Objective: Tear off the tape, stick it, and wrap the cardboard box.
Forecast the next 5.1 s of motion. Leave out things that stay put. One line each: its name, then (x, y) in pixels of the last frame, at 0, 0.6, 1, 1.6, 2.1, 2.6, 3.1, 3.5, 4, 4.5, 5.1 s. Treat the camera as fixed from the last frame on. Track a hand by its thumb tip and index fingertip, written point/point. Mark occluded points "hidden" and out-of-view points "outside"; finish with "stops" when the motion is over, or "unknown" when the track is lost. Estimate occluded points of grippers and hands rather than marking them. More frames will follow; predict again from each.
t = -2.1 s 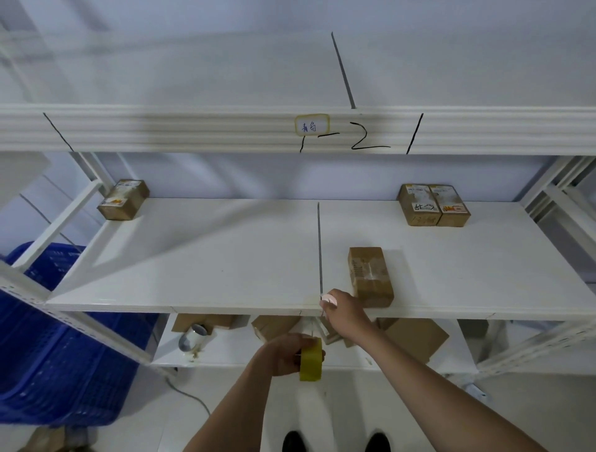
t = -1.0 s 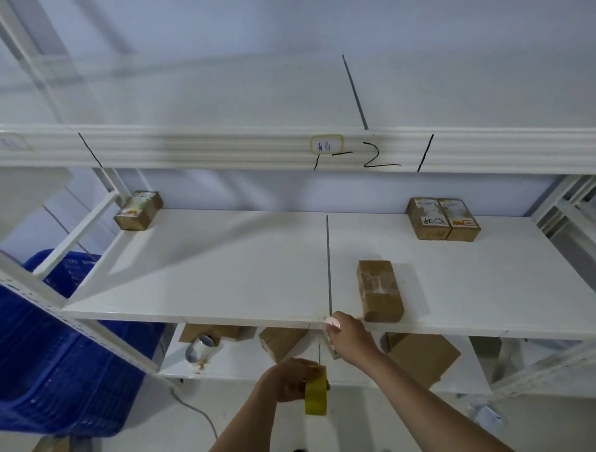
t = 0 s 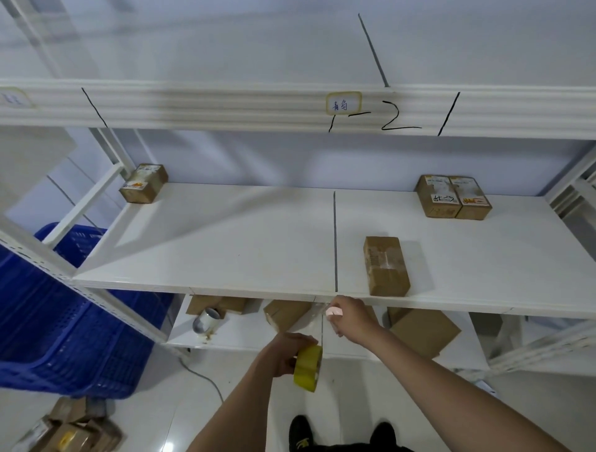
yellow tape roll: (308, 367) (307, 367) (308, 369) (296, 379) (299, 380) (298, 379) (297, 379) (298, 378) (296, 378) (287, 380) (293, 347)
small pink box cutter: (333, 311) (331, 312) (331, 311) (328, 314) (321, 321) (314, 337) (308, 341) (317, 344) (343, 341) (340, 338) (347, 322)
left hand: (317, 341)/(315, 344) (318, 356)/(314, 347) (324, 355)/(316, 350) (313, 356)/(306, 362) (308, 352)/(307, 356) (305, 348)/(305, 355) (305, 352)/(302, 355) (308, 352)/(302, 355) (311, 345)/(301, 352) (297, 344)/(285, 348) (296, 322)/(290, 323)
right hand: (329, 314)/(328, 312) (326, 314)/(327, 311) (327, 312)/(328, 310) (323, 315)/(325, 313) (316, 324)/(317, 320) (314, 337)/(322, 347) (310, 340)/(316, 347) (321, 342)/(325, 347) (348, 341)/(346, 339) (343, 336)/(344, 337) (345, 322)/(344, 324)

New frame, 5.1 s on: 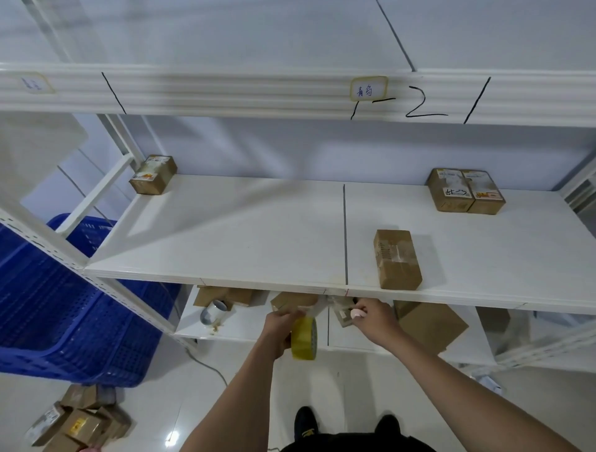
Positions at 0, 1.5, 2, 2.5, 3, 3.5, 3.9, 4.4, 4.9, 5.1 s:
yellow tape roll: (304, 338) (381, 253) (387, 255) (336, 259) (283, 293) (281, 308) (283, 312) (278, 316) stops
small pink box cutter: (358, 314) (464, 269) (461, 274) (457, 278) stops
left hand: (306, 313)/(300, 315) (376, 221)/(383, 226) (377, 232)/(393, 233) (326, 238)/(339, 237) (287, 275)/(285, 271) (281, 288)/(280, 287) (282, 299)/(283, 296) (276, 300)/(273, 302) stops
right hand: (356, 315)/(354, 317) (457, 272)/(461, 277) (430, 228)/(430, 227) (343, 230)/(341, 231) (292, 260)/(288, 265) (291, 271)/(285, 276) (286, 272)/(285, 273) (293, 273)/(286, 277) (286, 273)/(289, 259) (304, 263)/(297, 259)

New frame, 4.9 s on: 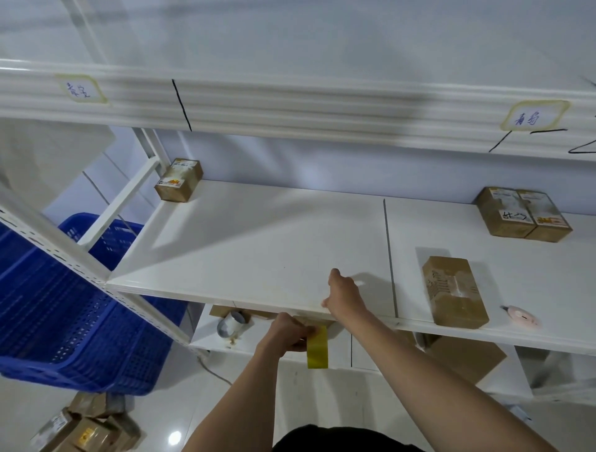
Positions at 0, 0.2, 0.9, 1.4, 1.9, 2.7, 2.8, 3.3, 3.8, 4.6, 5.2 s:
strip of clear tape: hidden hidden (378, 321) (393, 327) (402, 329) (396, 309) (393, 307) (392, 307) (419, 286) (464, 291) (483, 278)
left hand: (316, 331)/(311, 333) (317, 331)/(309, 334) (332, 333)/(323, 355) (378, 331)/(379, 334) (383, 332)/(386, 326) (393, 316)/(395, 308) (391, 313)/(392, 306) (365, 317)/(372, 300) (392, 258)/(415, 285) (435, 279)/(429, 277) (446, 275)/(451, 271)
right hand: (327, 301)/(331, 285) (348, 291)/(340, 285) (403, 319)/(410, 334) (404, 336)/(404, 334) (416, 336)/(414, 336) (408, 313)/(404, 314) (408, 310)/(404, 312) (414, 298)/(409, 298) (440, 273)/(437, 276) (493, 303)/(487, 303) (518, 286)/(519, 280)

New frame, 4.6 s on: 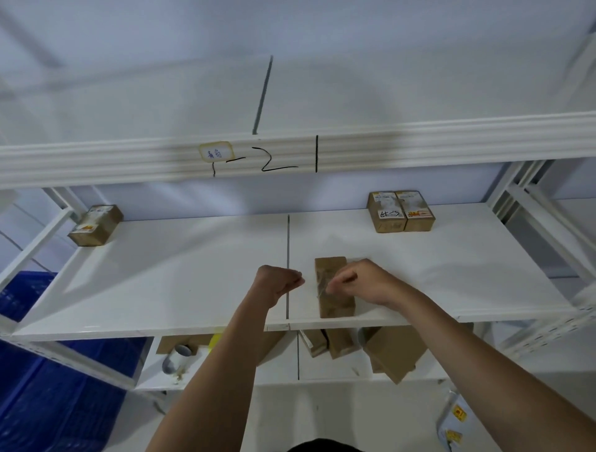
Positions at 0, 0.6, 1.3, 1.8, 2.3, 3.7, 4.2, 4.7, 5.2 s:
strip of clear tape: (316, 283) (338, 270) (334, 269) (334, 273) (334, 276) (333, 283) stops
left hand: (300, 278)/(297, 277) (310, 272)/(313, 269) (308, 269)/(305, 271) (307, 278)/(303, 281) (307, 278)/(302, 282) (308, 284)/(301, 288) (310, 286)/(309, 286) stops
right hand: (324, 288)/(328, 290) (363, 272)/(363, 266) (362, 270)/(362, 269) (359, 273)/(362, 269) (360, 274)/(363, 272) (358, 282)/(360, 280) (356, 284)/(357, 282) (352, 286)/(355, 284) (353, 284)/(355, 288)

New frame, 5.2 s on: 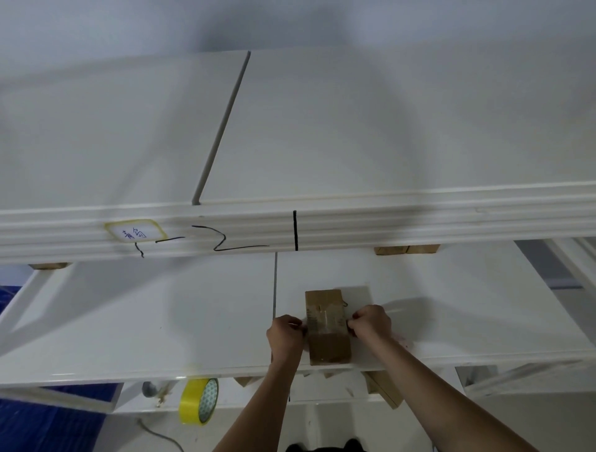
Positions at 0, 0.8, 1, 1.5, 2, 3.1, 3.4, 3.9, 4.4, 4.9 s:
yellow tape roll: (199, 401) (199, 401) (199, 401) (199, 401) (199, 401) (199, 401) (199, 401) (199, 401) (190, 408) (184, 422)
left hand: (299, 326)/(299, 323) (298, 319)/(301, 328) (309, 320)/(304, 328) (310, 324)/(308, 326) (311, 330)/(308, 330) (310, 328)/(309, 336) (304, 320)/(297, 337) (201, 354)/(197, 370) (188, 387)/(184, 392) (178, 397)/(183, 396)
right hand: (349, 323)/(350, 327) (354, 312)/(354, 321) (346, 317)/(349, 313) (347, 312)/(350, 305) (337, 325)/(351, 321) (357, 316)/(355, 312) (334, 316)/(340, 306) (241, 346)/(245, 352) (211, 386)/(215, 384) (182, 386)/(197, 389)

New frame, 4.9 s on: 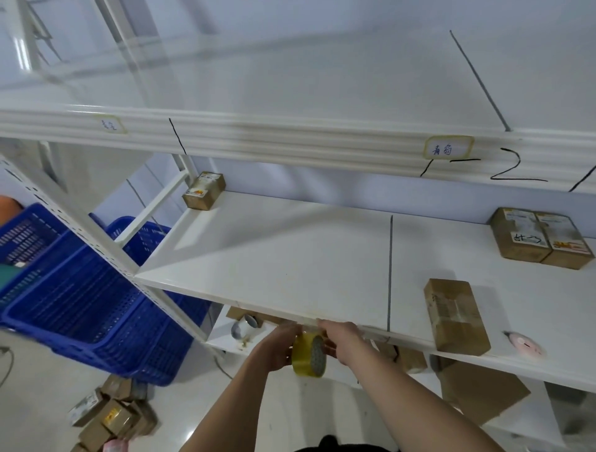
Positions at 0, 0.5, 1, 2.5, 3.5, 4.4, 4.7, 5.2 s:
yellow tape roll: (309, 354) (314, 352) (305, 339) (418, 306) (397, 307) (399, 313) stops
left hand: (307, 331)/(309, 333) (318, 332)/(316, 334) (303, 314)/(309, 320) (444, 284)/(418, 293) (429, 295)/(402, 293) (432, 299)/(405, 301) (431, 301)/(404, 302) (429, 303)/(403, 300)
right hand: (309, 324)/(318, 332) (313, 318)/(325, 322) (306, 306)/(311, 307) (484, 290)/(486, 293) (494, 314)/(493, 318) (493, 316)/(497, 324) (489, 315)/(495, 323) (486, 318)/(490, 325)

